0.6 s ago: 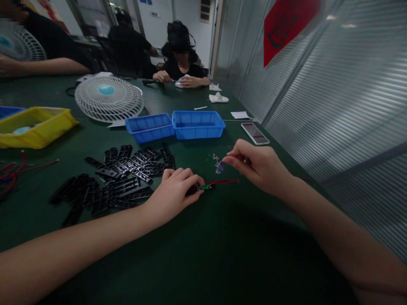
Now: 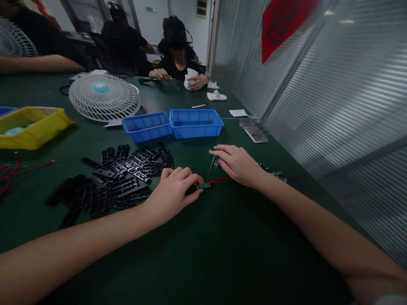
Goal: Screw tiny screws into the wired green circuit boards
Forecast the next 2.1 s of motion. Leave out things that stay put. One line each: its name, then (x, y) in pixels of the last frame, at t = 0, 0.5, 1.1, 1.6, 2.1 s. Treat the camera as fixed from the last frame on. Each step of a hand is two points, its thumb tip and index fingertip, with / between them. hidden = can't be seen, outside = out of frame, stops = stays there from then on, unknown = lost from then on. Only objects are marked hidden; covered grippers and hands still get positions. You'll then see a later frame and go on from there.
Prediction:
small purple-handled screwdriver: (214, 158) (218, 159) (216, 162) (224, 147) (229, 172)
right hand: (222, 161)/(212, 153) (221, 164)/(213, 163) (221, 163)/(215, 161) (229, 150)/(219, 134) (220, 162)/(210, 156)

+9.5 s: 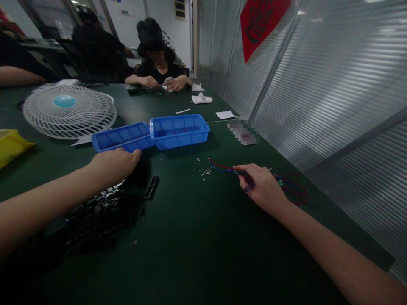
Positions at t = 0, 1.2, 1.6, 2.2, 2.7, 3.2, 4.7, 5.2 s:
small purple-handled screwdriver: (249, 186) (250, 187) (251, 187) (253, 186) (260, 178) (258, 179) (248, 201) (246, 204)
green circuit board with red and blue wires: (238, 173) (239, 173) (241, 172) (243, 172) (249, 165) (248, 166) (233, 183) (229, 186)
pile of black plastic plates: (102, 213) (102, 213) (102, 213) (102, 213) (102, 213) (102, 213) (109, 208) (106, 206)
left hand: (135, 161)/(134, 159) (196, 162)/(193, 162) (198, 154)/(197, 157) (224, 173)/(215, 162) (223, 165)/(226, 161) (218, 176)/(223, 164) (122, 185)/(125, 164) unknown
right hand: (242, 178)/(235, 169) (243, 179)/(235, 171) (244, 177)/(237, 168) (246, 177)/(238, 168) (251, 170)/(246, 161) (250, 172)/(245, 162) (234, 190)/(227, 181) (233, 193)/(225, 183)

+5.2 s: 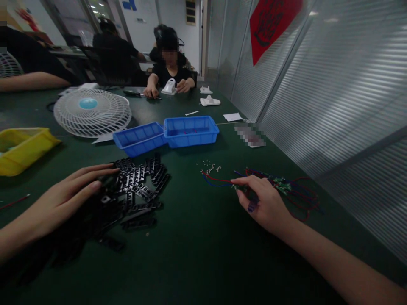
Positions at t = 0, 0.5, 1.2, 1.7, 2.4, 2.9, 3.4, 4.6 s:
small purple-handled screwdriver: (253, 205) (254, 202) (253, 205) (253, 206) (252, 202) (248, 206) (250, 206) (241, 212)
green circuit board with red and blue wires: (237, 186) (240, 184) (238, 187) (237, 188) (235, 185) (233, 191) (231, 189) (218, 199)
pile of black plastic plates: (126, 199) (126, 196) (129, 192) (130, 188) (118, 202) stops
right hand: (241, 193)/(233, 184) (242, 191)/(236, 180) (242, 194)/(234, 184) (241, 195)/(234, 184) (237, 192)/(234, 181) (235, 196)/(231, 191) (238, 194)/(231, 189) (227, 203)/(220, 197)

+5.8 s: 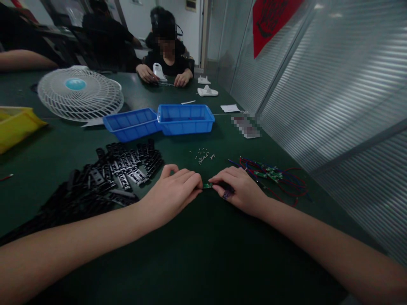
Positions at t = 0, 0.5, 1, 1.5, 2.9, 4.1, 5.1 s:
small purple-handled screwdriver: (227, 194) (227, 202) (224, 201) (222, 202) (229, 196) (232, 192) (231, 193)
green circuit board with red and blue wires: (207, 186) (207, 191) (208, 193) (209, 192) (214, 180) stops
left hand: (199, 188)/(199, 188) (206, 196)/(205, 189) (205, 198)/(203, 195) (205, 196)/(203, 194) (209, 185)/(209, 182) (193, 160)/(198, 158) (197, 156)/(194, 156)
right hand: (217, 189)/(211, 183) (217, 194)/(213, 188) (213, 198)/(213, 192) (215, 197)/(212, 191) (224, 185)/(217, 182) stops

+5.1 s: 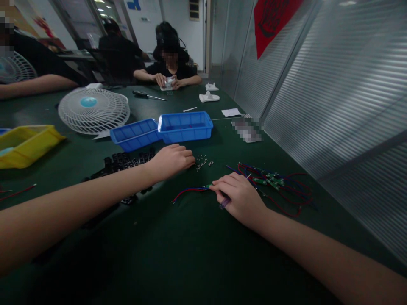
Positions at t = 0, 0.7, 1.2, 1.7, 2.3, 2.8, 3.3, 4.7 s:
small purple-handled screwdriver: (226, 202) (214, 196) (215, 204) (212, 202) (213, 202) (213, 201) (215, 201) (215, 204)
green circuit board with red and blue wires: (207, 187) (193, 189) (191, 193) (192, 194) (197, 192) (196, 192) stops
left hand: (193, 164)/(192, 163) (192, 177)/(193, 176) (190, 187)/(190, 188) (191, 192)/(193, 192) (187, 195)/(192, 195) (190, 199)/(194, 197) (190, 198)/(194, 193) (191, 198)/(191, 194)
right hand: (218, 192)/(212, 191) (203, 192)/(200, 190) (204, 196)/(198, 194) stops

